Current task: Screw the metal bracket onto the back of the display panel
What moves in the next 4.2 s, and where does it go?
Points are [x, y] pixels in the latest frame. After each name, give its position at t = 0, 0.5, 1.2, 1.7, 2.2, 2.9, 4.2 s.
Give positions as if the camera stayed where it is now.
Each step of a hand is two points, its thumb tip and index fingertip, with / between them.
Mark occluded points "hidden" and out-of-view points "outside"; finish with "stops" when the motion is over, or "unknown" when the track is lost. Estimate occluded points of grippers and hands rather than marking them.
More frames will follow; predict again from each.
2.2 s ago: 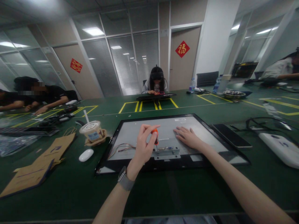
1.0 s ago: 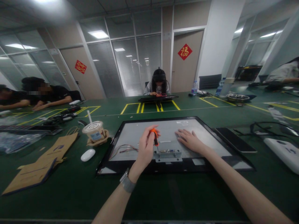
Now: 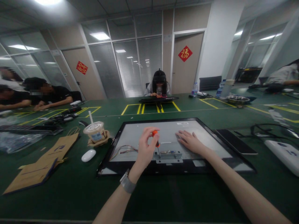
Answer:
orange and black screwdriver: [157, 142] [159, 144] outside [183, 213] [148, 132] [161, 139] [157, 143]
left hand: [157, 133]/[159, 131] [161, 137]/[163, 135] outside/[198, 210] [188, 222]/[199, 219] [152, 131]/[143, 119] [164, 140]/[159, 128] [154, 134]/[160, 131]

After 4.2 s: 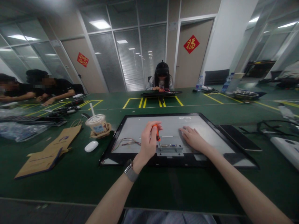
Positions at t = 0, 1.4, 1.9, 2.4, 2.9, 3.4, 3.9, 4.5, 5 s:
left hand: [156, 127]/[162, 125] [159, 127]/[164, 127] [166, 127]/[171, 126] [162, 128]/[165, 125] [160, 127]/[163, 125] stops

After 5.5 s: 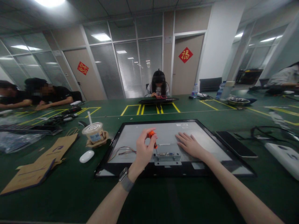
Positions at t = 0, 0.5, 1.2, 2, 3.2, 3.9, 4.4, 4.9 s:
left hand: [154, 135]/[156, 130] [156, 136]/[158, 131] [153, 134]/[156, 129] [151, 131]/[156, 130] [148, 131]/[154, 130] [154, 133]/[157, 131] [152, 131]/[157, 131] [154, 132]/[158, 133]

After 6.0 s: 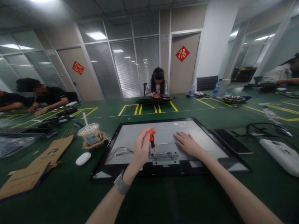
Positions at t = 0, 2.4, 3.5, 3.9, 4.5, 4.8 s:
left hand: [150, 133]/[156, 130] [154, 135]/[157, 132] [158, 136]/[156, 136] [152, 134]/[155, 131] [157, 137]/[156, 133] [151, 133]/[156, 130]
right hand: [176, 142]/[174, 135] [182, 150]/[177, 145] [179, 139]/[176, 136] stops

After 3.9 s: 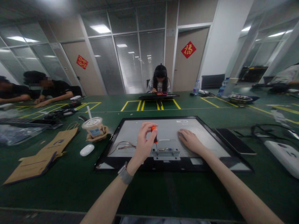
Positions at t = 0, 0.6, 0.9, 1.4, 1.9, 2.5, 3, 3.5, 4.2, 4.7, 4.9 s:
left hand: [155, 129]/[157, 127] [159, 132]/[159, 129] [153, 129]/[158, 126] [157, 131]/[160, 125] [157, 131]/[159, 127] [156, 131]/[159, 128] [154, 131]/[161, 126] [155, 129]/[159, 128] [158, 132]/[161, 129] [158, 131]/[161, 127] [159, 130]/[164, 125]

